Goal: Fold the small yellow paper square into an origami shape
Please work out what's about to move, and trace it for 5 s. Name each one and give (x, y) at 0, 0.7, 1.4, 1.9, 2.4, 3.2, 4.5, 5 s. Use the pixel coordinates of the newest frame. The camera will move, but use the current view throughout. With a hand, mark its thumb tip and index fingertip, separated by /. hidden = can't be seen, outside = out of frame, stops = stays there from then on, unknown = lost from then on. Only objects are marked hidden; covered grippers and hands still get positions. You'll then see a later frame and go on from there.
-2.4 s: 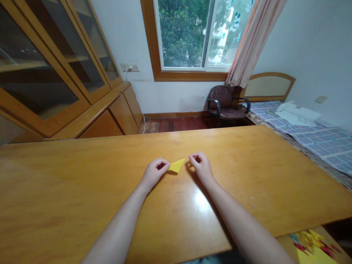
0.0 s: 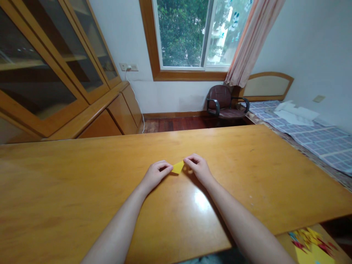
left hand: (173, 168)/(172, 172) (170, 166)/(171, 162) stops
right hand: (185, 160)/(185, 163) (188, 157)/(187, 160) (185, 159)/(184, 162) (180, 165)/(180, 168) stops

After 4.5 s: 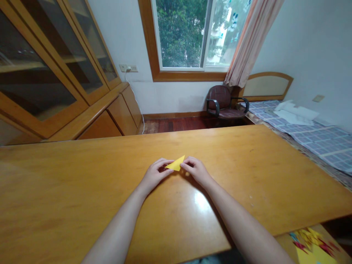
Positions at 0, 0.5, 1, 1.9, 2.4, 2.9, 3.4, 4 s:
small folded yellow paper: (176, 164) (176, 166) (175, 173) (173, 174) (176, 172) (175, 172) (175, 173) (179, 162)
left hand: (173, 170)/(174, 163) (171, 167)/(173, 163) (172, 170)/(173, 171) (173, 171)/(172, 175) (171, 170)/(170, 175) (172, 170)/(172, 173) (172, 170)/(172, 174) (160, 160)/(160, 161)
right hand: (181, 165)/(182, 168) (180, 167)/(182, 170) (180, 169)/(179, 170) (177, 172)/(176, 173) (186, 165)/(185, 166) (181, 168)/(180, 169) (181, 169)/(180, 172) (188, 159)/(188, 163)

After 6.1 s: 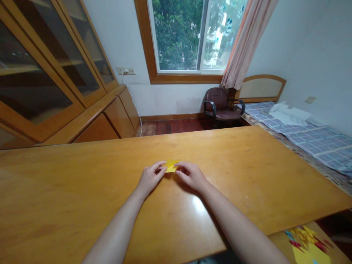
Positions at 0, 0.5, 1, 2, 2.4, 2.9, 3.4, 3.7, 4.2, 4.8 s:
left hand: (166, 169)/(167, 164) (168, 170)/(169, 164) (165, 169)/(165, 161) (169, 175)/(169, 168) (171, 175)/(170, 168) (166, 172)/(170, 170) (168, 173)/(169, 172) (170, 173)/(167, 172) (170, 173)/(168, 167) (169, 171)/(166, 161)
right hand: (177, 173)/(174, 166) (175, 176)/(171, 177) (173, 176)/(172, 175) (175, 170)/(175, 172) (177, 168)/(177, 170) (176, 173)/(174, 167) (177, 169)/(177, 170) (176, 170)/(176, 171) (175, 171)/(176, 167) (174, 173)/(174, 164)

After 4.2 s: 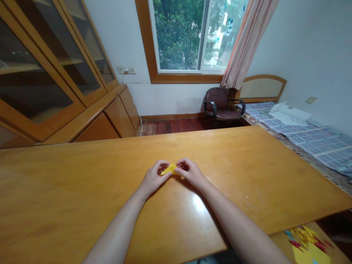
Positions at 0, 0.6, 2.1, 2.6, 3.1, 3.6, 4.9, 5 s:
right hand: (175, 170)/(177, 167) (175, 172)/(174, 163) (174, 172)/(175, 173) (175, 172)/(175, 173) (176, 170)/(176, 172) stops

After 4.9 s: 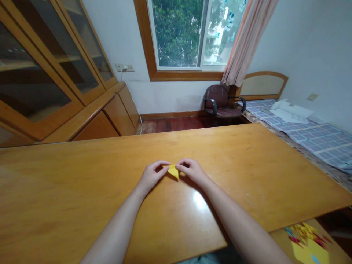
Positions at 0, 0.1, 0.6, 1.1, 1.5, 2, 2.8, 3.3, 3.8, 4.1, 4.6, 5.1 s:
right hand: (177, 167)/(177, 169) (177, 166)/(177, 168) (176, 168)/(176, 170) (176, 168)/(176, 171) (176, 169)/(176, 172) (175, 171)/(175, 174) (171, 176)/(174, 176) (172, 176)/(178, 178) (172, 175)/(180, 178) (172, 175)/(181, 178) (174, 172)/(178, 176) (175, 171)/(176, 174)

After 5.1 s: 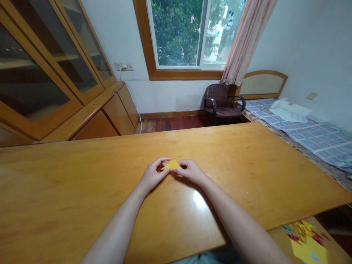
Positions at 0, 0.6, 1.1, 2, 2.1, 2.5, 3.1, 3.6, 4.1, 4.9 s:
small folded yellow paper: (173, 165) (170, 161) (172, 165) (173, 170) (173, 170) (171, 165) (171, 164) (166, 159) (171, 162) (174, 160)
left hand: (170, 169)/(170, 161) (166, 165)/(165, 157) (170, 169)/(170, 161) (170, 168)/(171, 166) (170, 167)/(171, 165) (170, 170)/(171, 163) (169, 168)/(169, 161) (165, 163)/(162, 155) (168, 166)/(168, 158) (168, 167)/(170, 162)
right hand: (174, 170)/(175, 173) (179, 163)/(179, 164) (175, 168)/(175, 172) (174, 173)/(175, 176) (174, 173)/(175, 176) (174, 169)/(175, 173) (174, 170)/(176, 173) (181, 159)/(182, 162) (176, 166)/(177, 170) (178, 164)/(179, 168)

